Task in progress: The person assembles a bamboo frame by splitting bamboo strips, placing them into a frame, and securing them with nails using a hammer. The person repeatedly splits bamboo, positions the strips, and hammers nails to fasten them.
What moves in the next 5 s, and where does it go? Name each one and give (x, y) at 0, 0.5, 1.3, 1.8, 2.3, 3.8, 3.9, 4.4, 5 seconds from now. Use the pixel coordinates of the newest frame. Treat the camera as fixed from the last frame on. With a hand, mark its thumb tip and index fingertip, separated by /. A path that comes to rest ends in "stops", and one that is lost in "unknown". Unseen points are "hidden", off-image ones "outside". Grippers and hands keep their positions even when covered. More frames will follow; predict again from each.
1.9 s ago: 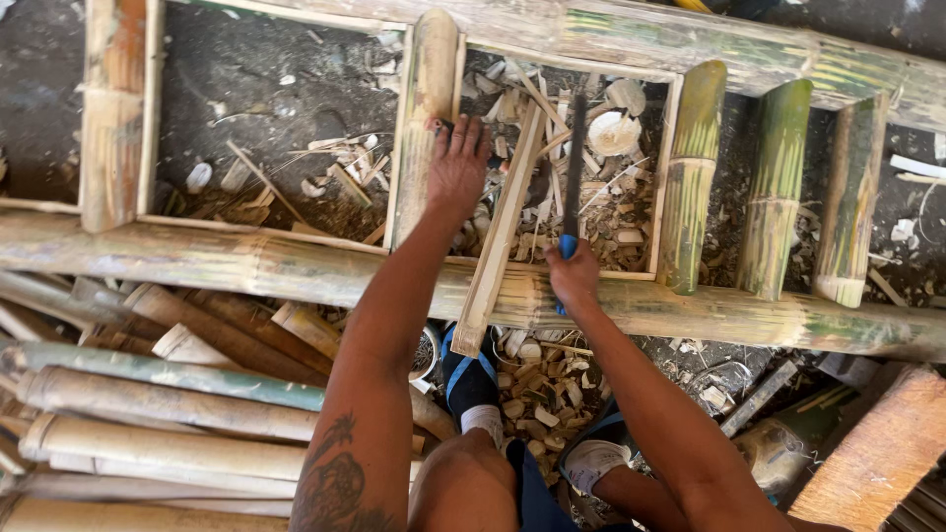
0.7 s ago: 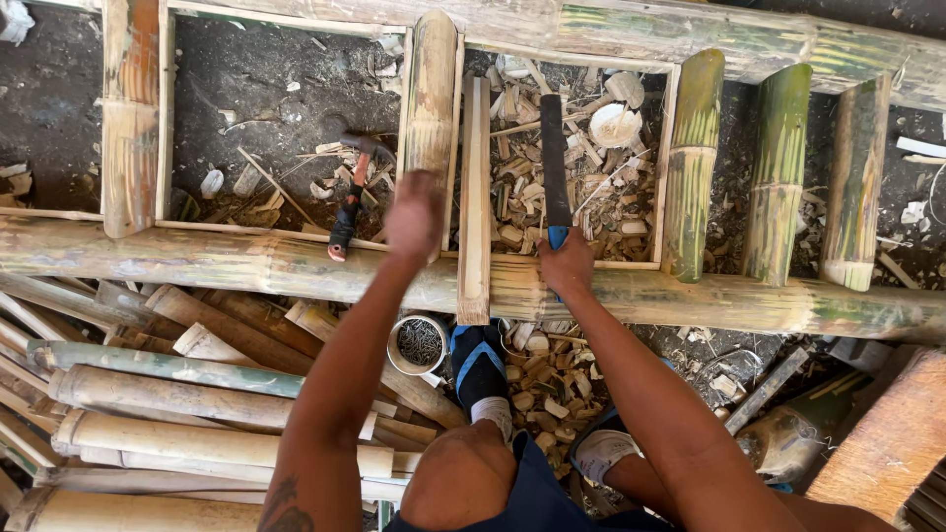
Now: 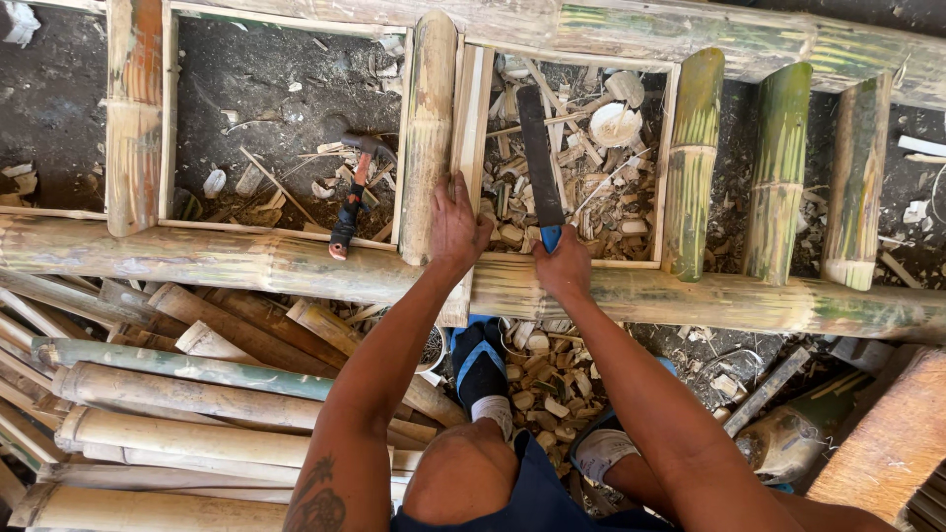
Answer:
blue-handled machete: (542, 185) (539, 183) (543, 188) (563, 211) (548, 197) (536, 197) (536, 199) (627, 168) (789, 290)
pale flat bamboo strip: (467, 185) (462, 180) (464, 170) (465, 181) (465, 181) (465, 181) (465, 181) (463, 167) (624, 292)
left hand: (480, 222)/(452, 174) (478, 215)/(447, 169) (502, 201)/(489, 156) unknown
right hand: (533, 241)/(557, 239) (533, 241)/(556, 240) (533, 242)/(552, 243) (558, 258)/(570, 240) (548, 264)/(573, 231) (533, 250)/(556, 242) (533, 251)/(555, 244) (643, 235)/(647, 226) (764, 359)/(789, 346)

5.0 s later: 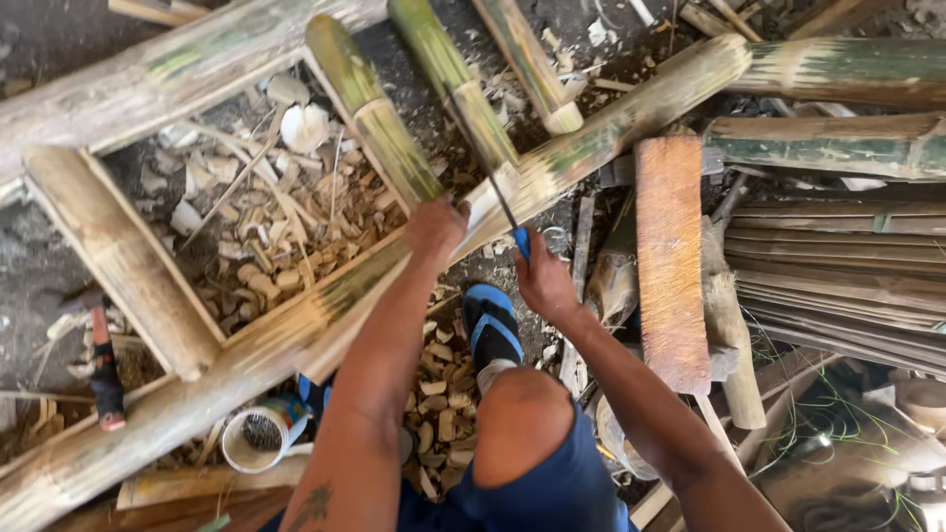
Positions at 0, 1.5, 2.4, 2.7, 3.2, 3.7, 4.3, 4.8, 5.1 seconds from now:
blue-handled machete: (495, 189) (530, 159) (527, 172) (537, 155) (530, 179) (537, 156) (534, 162) (489, 208) (489, 208)
pale flat bamboo strip: (406, 269) (500, 264) (493, 263) (502, 255) (497, 264) (508, 228) (489, 240) (269, 209) (66, 233)
left hand: (465, 205)/(447, 198) (494, 285)/(489, 287) (492, 297)/(489, 283) (499, 289)/(498, 280) (488, 301)/(495, 294) (478, 288)/(477, 267) (472, 280)/(456, 252) (284, 238)/(293, 178) (27, 260)/(18, 197)
right hand: (517, 255)/(528, 231) (544, 213)/(559, 207) (540, 212)/(556, 203) (548, 205)/(570, 191) (543, 218)/(563, 206) (547, 222)/(561, 214) (544, 235)/(557, 231) (444, 193)/(439, 162) (187, 255)/(180, 229)

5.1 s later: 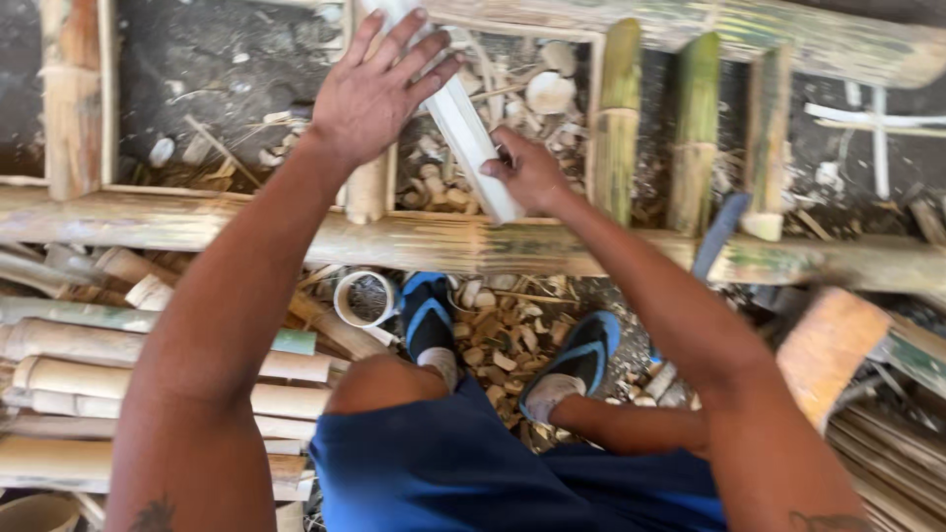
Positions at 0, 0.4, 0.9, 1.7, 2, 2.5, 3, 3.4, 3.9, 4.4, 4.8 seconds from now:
pale flat bamboo strip: (448, 106) (408, 132) (407, 134) (403, 132) stops
claw hammer: (306, 187) (306, 187) (306, 187) (306, 187) (307, 180) (390, 197) (436, 239) (438, 240) (439, 239) (434, 239) (426, 231)
cup of nails: (365, 299) (365, 299) (365, 299) (365, 299) (365, 299) (365, 299) (375, 320) (371, 320) (368, 320) (341, 303) (271, 171)
left hand: (409, 107)/(450, 67) (353, 255)/(359, 247) (368, 288)/(371, 276) (329, 225)/(332, 218) (315, 196)/(303, 206) (348, 263)/(352, 273) (378, 316)/(382, 312) (372, 325)/(372, 316) (374, 319)/(373, 306) (308, 292)/(310, 278) (231, 170)/(234, 160)
right hand: (479, 168)/(483, 147) (403, 187)/(408, 185) (403, 185)/(419, 171) (402, 187)/(414, 171) (407, 164)/(412, 159) (365, 210)/(366, 208) (427, 255)/(427, 249) (426, 253)/(426, 248) (427, 253)/(426, 246) (417, 245)/(418, 244) (411, 241)/(413, 241)

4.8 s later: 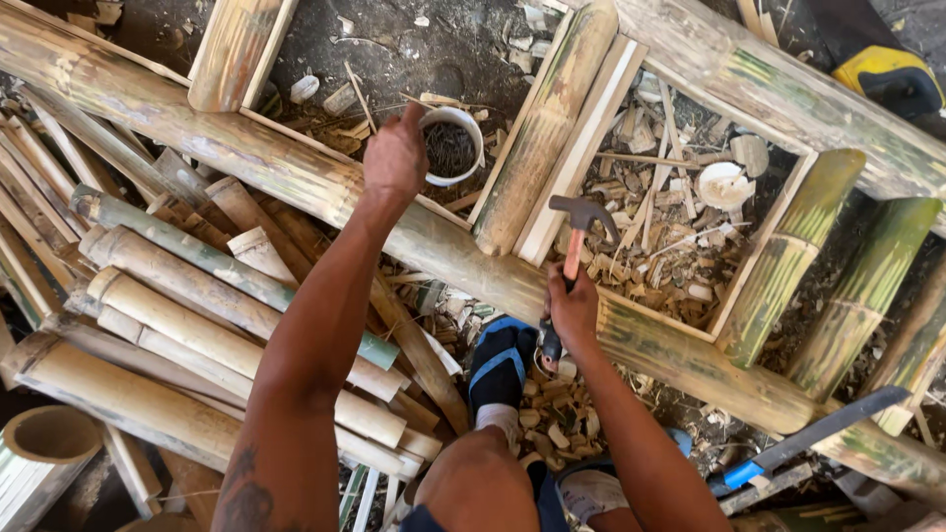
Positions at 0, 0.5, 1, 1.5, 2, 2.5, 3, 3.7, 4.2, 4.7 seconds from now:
claw hammer: (571, 270) (573, 263) (579, 268) (594, 301) (568, 301) (578, 315) (574, 297) (578, 272) (577, 198) (634, 148)
cup of nails: (448, 145) (445, 167) stops
left hand: (410, 128)/(416, 117) (439, 169)/(437, 166) (481, 188)/(480, 183) (531, 259)/(539, 254) (531, 257)/(540, 251) (532, 242)/(552, 228) (530, 240)/(549, 227) (511, 187)/(523, 183) (438, 160)/(439, 155) (576, 77)/(583, 75)
right hand: (551, 273)/(551, 273) (552, 267)/(552, 267) (560, 267)/(561, 268) (585, 327)/(587, 326) (570, 331)/(576, 329) (572, 338)/(583, 324) (569, 328)/(580, 315) (575, 300)/(582, 299) (572, 228)/(574, 230) (625, 170)/(625, 180)

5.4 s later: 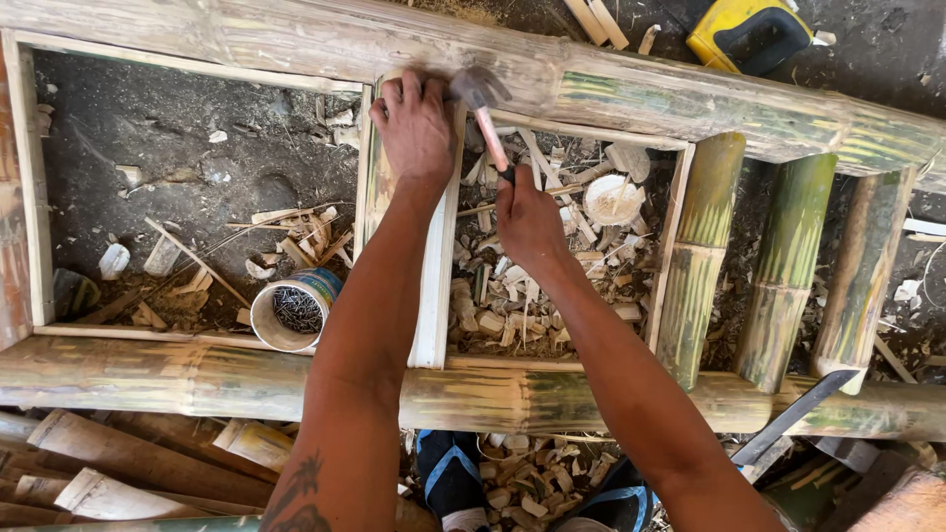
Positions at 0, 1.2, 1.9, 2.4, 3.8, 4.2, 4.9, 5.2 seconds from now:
claw hammer: (495, 145) (480, 151) (486, 152) (461, 269) (462, 281) (465, 274) (467, 271) (458, 281)
left hand: (436, 106)/(433, 102) (448, 202)/(444, 143) (446, 212)/(431, 168) (302, 302)/(299, 296) (421, 229)/(417, 230) (426, 260)/(347, 207) (423, 271)/(337, 218) (420, 263)/(338, 220)
right hand: (503, 188)/(509, 191) (490, 191)/(497, 191) (496, 191)/(490, 198) (465, 293)/(477, 284) (475, 315)/(480, 309) (476, 313)/(487, 313) (479, 305)/(491, 300) (473, 308)/(491, 303)

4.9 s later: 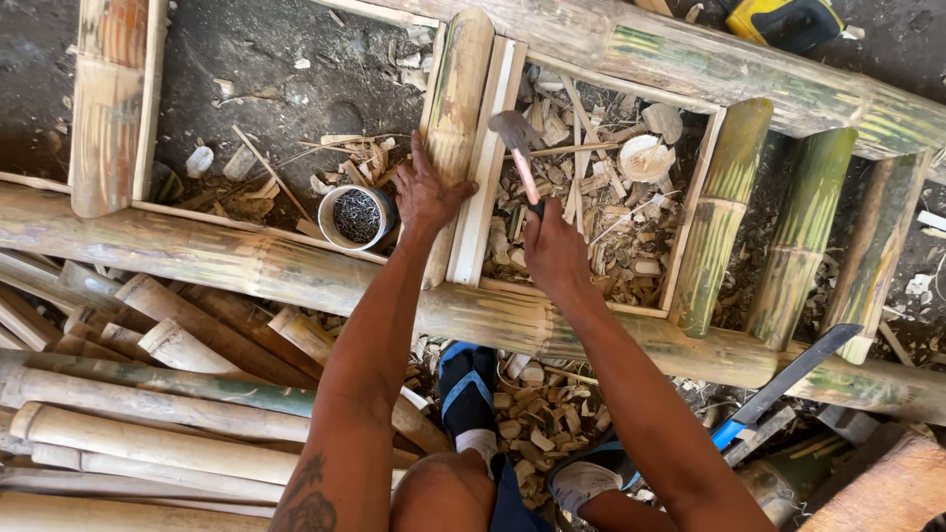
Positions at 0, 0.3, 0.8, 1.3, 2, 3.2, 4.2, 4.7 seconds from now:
claw hammer: (526, 177) (517, 186) (457, 292) (431, 343) (431, 343) (431, 343) (466, 276) (438, 287)
tan split bamboo slat: hidden hidden hidden hidden hidden outside (488, 147) (538, 171)
yellowish split bamboo piece: (307, 337) (307, 337) (307, 337) (307, 337) (244, 332) (281, 313) stops
left hand: (477, 192)/(407, 133) (474, 185)/(408, 134) (366, 321)/(368, 302) (276, 371)/(257, 353) (128, 345)/(131, 335) outside (521, 204)/(563, 186) (519, 218)/(553, 229)
right hand: (529, 218)/(539, 218) (523, 221)/(538, 221) (477, 315)/(486, 289) (385, 385)/(376, 372) (392, 389)/(381, 375) (383, 408)/(372, 392) (473, 317)/(484, 280) (528, 293)/(542, 282)

